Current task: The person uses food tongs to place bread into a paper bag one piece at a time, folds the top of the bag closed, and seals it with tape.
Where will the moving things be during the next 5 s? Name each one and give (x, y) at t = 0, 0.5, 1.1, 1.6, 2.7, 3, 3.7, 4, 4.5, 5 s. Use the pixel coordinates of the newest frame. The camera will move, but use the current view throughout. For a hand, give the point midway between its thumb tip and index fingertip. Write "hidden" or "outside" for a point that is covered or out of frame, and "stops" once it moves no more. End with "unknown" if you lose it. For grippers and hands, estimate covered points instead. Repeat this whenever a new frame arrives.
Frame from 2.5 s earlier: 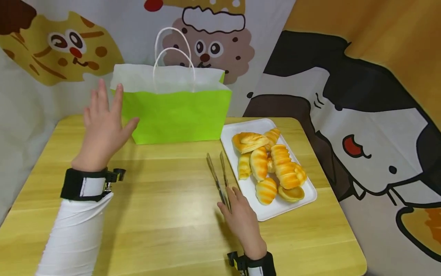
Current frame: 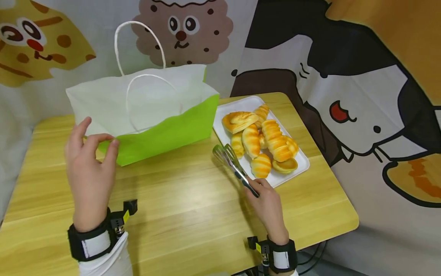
metal food tongs: (236, 169) (268, 166) (297, 170) (309, 173) (289, 170) (287, 170) (284, 171) (282, 171) (283, 170) (294, 158)
long ridged bread roll: (276, 141) (276, 141) (276, 141) (276, 141) (271, 139) (271, 138) (267, 139) (263, 139) (265, 138) (274, 127)
left hand: (113, 142) (112, 142) (111, 142) (112, 142) (113, 143) (114, 144) (111, 144) (106, 143) stops
right hand: (248, 184) (279, 186) (307, 192) (319, 192) (301, 184) (297, 182) (294, 187) (292, 188) (294, 187) (305, 178)

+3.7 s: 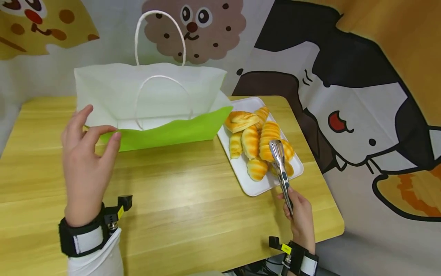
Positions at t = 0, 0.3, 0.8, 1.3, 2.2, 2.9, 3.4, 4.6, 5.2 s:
green paper bag with white handles: (153, 107) (153, 105) (153, 106) (154, 107) (153, 107) (156, 109) (155, 112) (160, 113) (161, 112)
metal food tongs: (282, 173) (280, 174) (281, 172) (294, 162) (255, 112) (221, 108) (209, 111) (210, 115) (245, 111)
long ridged bread roll: (269, 141) (266, 141) (267, 140) (279, 130) (221, 65) (173, 82) (165, 99) (177, 132) (177, 132)
left hand: (115, 133) (110, 131) (106, 129) (106, 131) (107, 136) (111, 139) (111, 142) (112, 145) (113, 140)
right hand: (290, 190) (288, 190) (290, 190) (303, 182) (279, 137) (253, 121) (238, 119) (239, 126) (274, 125)

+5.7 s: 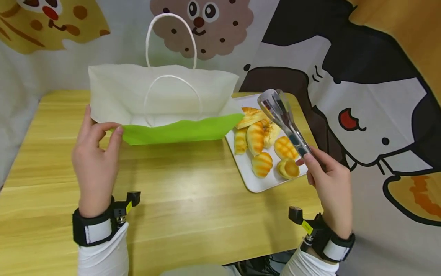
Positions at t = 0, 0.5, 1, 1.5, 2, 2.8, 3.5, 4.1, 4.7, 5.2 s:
metal food tongs: (287, 125) (307, 145) (317, 173) (324, 189) (313, 182) (305, 185) (305, 189) (312, 181) (309, 151) (294, 118)
round egg tart: (288, 169) (288, 169) (288, 169) (288, 169) (288, 169) (284, 165) (285, 164) (292, 152) (286, 119) (264, 87)
right hand: (308, 151) (325, 170) (330, 197) (334, 211) (325, 203) (317, 204) (316, 209) (323, 203) (320, 175) (306, 147)

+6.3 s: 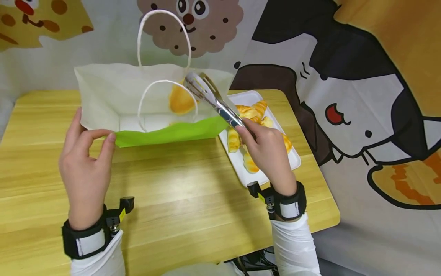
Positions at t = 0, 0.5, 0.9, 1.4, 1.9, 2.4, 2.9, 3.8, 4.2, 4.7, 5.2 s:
metal food tongs: (215, 101) (213, 105) (216, 106) (228, 103) (252, 102) (282, 109) (299, 131) (307, 159) (302, 161) (298, 163) (301, 160)
round egg tart: (183, 99) (185, 109) (209, 117) stops
right hand: (239, 126) (233, 120) (236, 121) (251, 119) (274, 124) (293, 135) (306, 153) (315, 178) (311, 179) stops

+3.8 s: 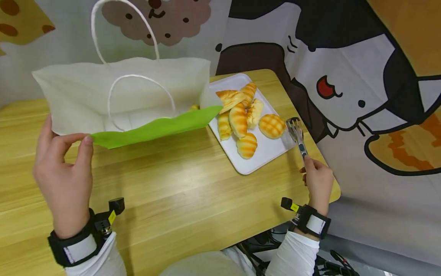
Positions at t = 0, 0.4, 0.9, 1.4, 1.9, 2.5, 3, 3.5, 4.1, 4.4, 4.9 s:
metal food tongs: (300, 140) (295, 143) (291, 146) (294, 142) (287, 140) (293, 137) (302, 133) (308, 123) (285, 99) (259, 98) (217, 103)
round crosshatched bun: (272, 126) (272, 126) (272, 126) (272, 126) (267, 121) (271, 118) (280, 111) (278, 87) (230, 61) (187, 62) (126, 83)
right hand: (309, 159) (305, 160) (301, 161) (302, 159) (296, 157) (302, 154) (309, 155) (318, 146) (300, 130) (279, 126) (246, 126)

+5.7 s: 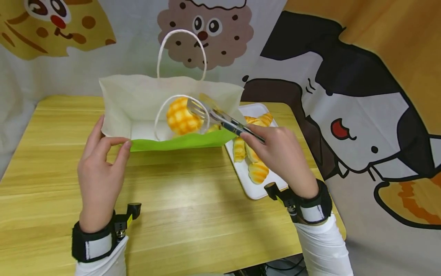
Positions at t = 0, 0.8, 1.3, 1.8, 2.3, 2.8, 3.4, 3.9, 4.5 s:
metal food tongs: (222, 119) (212, 118) (217, 113) (239, 109) (267, 118) (285, 137) (292, 153) (289, 160) (281, 159)
round crosshatched bun: (185, 116) (169, 130) stops
right hand: (245, 132) (235, 134) (240, 126) (264, 129) (285, 144) (298, 162) (302, 172) (298, 177) (291, 176)

